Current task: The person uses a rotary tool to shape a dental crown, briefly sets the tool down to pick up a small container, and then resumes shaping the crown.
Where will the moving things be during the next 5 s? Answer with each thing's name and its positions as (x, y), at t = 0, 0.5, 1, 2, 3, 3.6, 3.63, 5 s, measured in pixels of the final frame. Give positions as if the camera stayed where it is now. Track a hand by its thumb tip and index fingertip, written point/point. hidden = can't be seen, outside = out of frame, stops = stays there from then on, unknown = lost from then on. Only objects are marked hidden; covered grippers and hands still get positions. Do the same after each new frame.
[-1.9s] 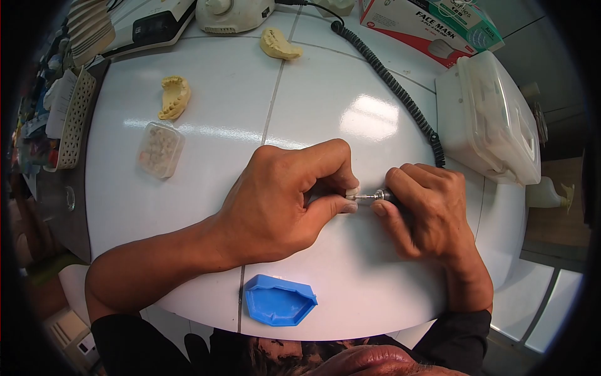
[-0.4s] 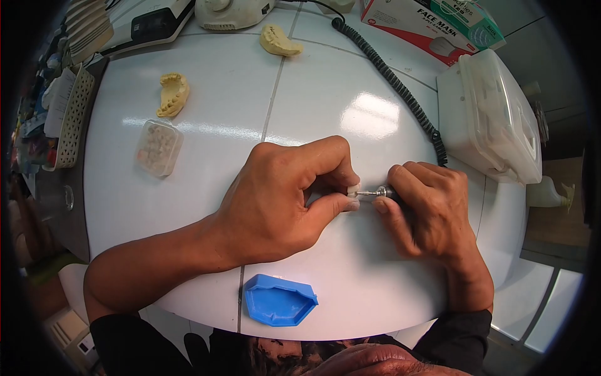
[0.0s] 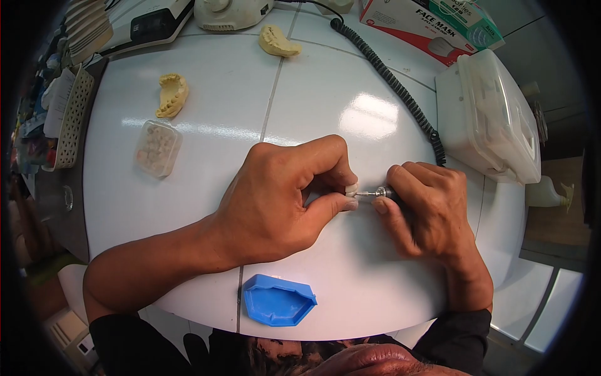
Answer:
small white dental crown: (351, 190) (351, 191) (350, 191) (351, 184) (335, 142) (346, 160) (346, 161) (354, 182)
black corded rotary tool handpiece: (389, 193) (388, 192) (388, 192) (390, 191) (406, 150) (401, 145) (402, 146) (435, 166)
left hand: (349, 204)/(336, 189) (350, 205)/(337, 188) (351, 204)/(336, 190) (354, 203)/(349, 179) (342, 165)/(333, 139) (350, 177)/(344, 153) (351, 178)/(344, 153) (355, 198)/(351, 177)
right hand: (377, 202)/(402, 198) (378, 202)/(401, 197) (378, 201)/(401, 197) (380, 200)/(405, 199) (400, 163)/(411, 154) (409, 166)/(414, 135) (410, 166)/(415, 135) outside

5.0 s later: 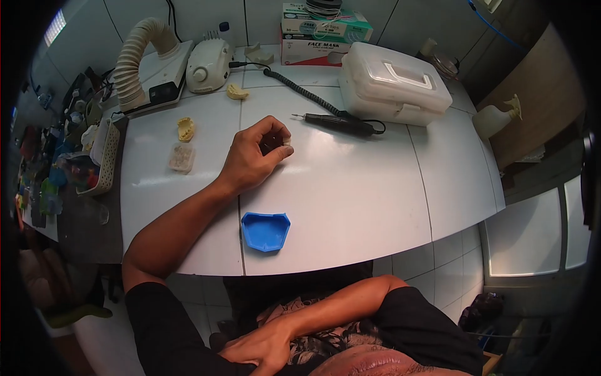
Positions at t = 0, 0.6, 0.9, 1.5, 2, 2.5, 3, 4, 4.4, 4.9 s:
black corded rotary tool handpiece: (336, 123) (336, 123) (336, 123) (336, 123) (336, 123) (336, 123) (336, 123) (336, 123) (336, 123) (322, 119)
right hand: outside outside outside/(248, 373) outside/(231, 368) outside/(218, 370) outside outside outside/(243, 364) (295, 346)/(249, 315) (323, 129)/(320, 110)

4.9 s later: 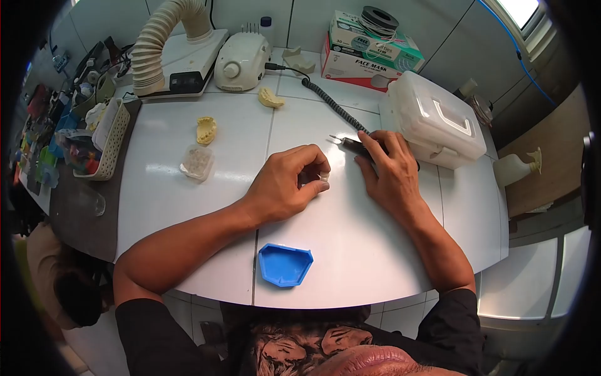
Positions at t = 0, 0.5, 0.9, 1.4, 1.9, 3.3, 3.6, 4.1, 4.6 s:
black corded rotary tool handpiece: (362, 149) (359, 165) (356, 180) (354, 180) stops
right hand: (360, 160)/(362, 139) (364, 175)/(358, 153) (348, 185)/(363, 183) (346, 187)/(366, 187) stops

